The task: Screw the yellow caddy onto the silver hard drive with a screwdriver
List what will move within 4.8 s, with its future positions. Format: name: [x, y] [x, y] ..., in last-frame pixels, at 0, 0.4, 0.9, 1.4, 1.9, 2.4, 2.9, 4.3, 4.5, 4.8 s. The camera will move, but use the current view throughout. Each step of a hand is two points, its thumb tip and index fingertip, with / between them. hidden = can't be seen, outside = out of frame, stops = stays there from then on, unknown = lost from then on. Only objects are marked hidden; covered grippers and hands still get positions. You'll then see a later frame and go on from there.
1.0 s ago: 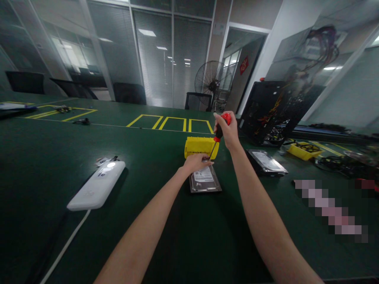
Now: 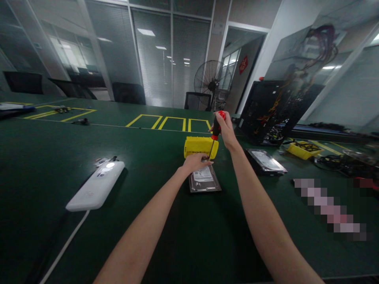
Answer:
red and black screwdriver: [216, 133] [216, 133] [232, 126] [232, 166] [233, 173] [224, 158] stops
left hand: [213, 162]/[208, 159] [214, 162]/[209, 159] [213, 162]/[210, 159] [212, 162]/[209, 160] [180, 138]/[180, 143] [186, 153]/[182, 148] [185, 156]/[184, 151] stops
right hand: [217, 113]/[216, 115] [217, 113]/[216, 116] [246, 107]/[244, 100] [219, 154]/[221, 153] [220, 158]/[221, 156] [209, 157]/[207, 157] [200, 153]/[197, 150] stops

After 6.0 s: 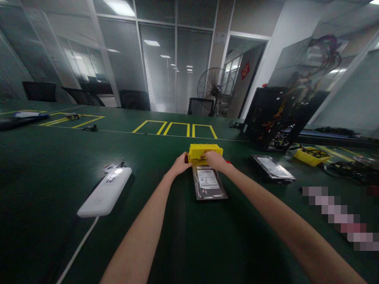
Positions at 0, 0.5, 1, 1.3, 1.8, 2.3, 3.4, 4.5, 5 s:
right hand: [207, 159]/[201, 158] [208, 159]/[203, 159] [206, 160]/[202, 160] [204, 160]/[200, 160] [206, 159]/[203, 160] [205, 160]/[202, 160] [205, 163]/[201, 163] [221, 179]/[219, 179] [222, 180]/[218, 179]

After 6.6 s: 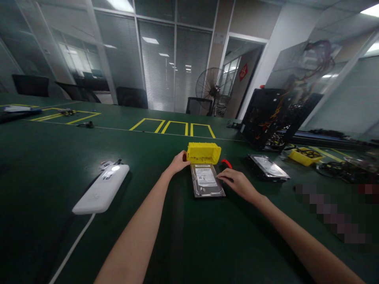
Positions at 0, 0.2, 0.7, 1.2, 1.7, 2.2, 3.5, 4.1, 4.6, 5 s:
red and black screwdriver: [229, 165] [229, 165] [229, 165] [229, 165] [229, 165] [233, 176] [242, 150] [240, 150] [238, 151] [232, 147]
left hand: [191, 162]/[190, 157] [191, 162]/[190, 157] [191, 161]/[190, 156] [185, 153]/[182, 149] [213, 165]/[209, 166] [220, 183]/[219, 176] stops
right hand: [222, 179]/[216, 178] [222, 178]/[216, 178] [222, 180]/[216, 178] [275, 170]/[278, 165] unknown

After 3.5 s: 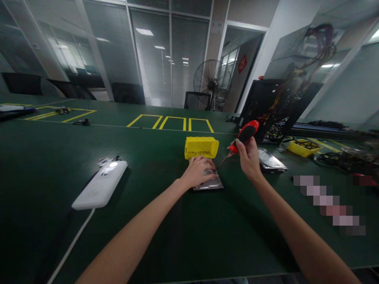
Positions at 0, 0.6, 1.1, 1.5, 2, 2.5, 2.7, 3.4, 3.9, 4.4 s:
red and black screwdriver: [238, 142] [236, 142] [233, 143] [228, 140] [226, 138] stops
left hand: [217, 176]/[215, 170] [217, 176]/[215, 170] [217, 176]/[215, 170] [217, 175]/[216, 169] [218, 175]/[216, 169] [219, 170]/[217, 170] [219, 170]/[217, 170] [219, 170]/[217, 169] [220, 170]/[217, 170] [217, 155]/[217, 171]
right hand: [237, 141]/[238, 136] [233, 143]/[234, 137] [230, 144]/[232, 136] [221, 140]/[225, 137] [223, 129]/[236, 113] [221, 127]/[230, 116] [220, 127]/[225, 116] [218, 128]/[223, 117] [218, 125]/[222, 116] [220, 124]/[223, 117]

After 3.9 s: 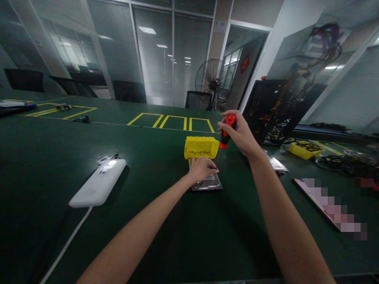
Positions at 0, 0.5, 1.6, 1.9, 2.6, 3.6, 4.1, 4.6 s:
left hand: [220, 170]/[217, 171] [217, 156]/[217, 172] [216, 156]/[217, 171] [216, 157]/[217, 171] [217, 157]/[217, 171] [213, 168]/[218, 164] stops
right hand: [219, 125]/[223, 116] [221, 124]/[224, 117] [232, 116]/[226, 116] [229, 118]/[231, 119] [231, 116]/[225, 120] [224, 122]/[227, 121] [233, 116]/[225, 121] [229, 116]/[226, 118]

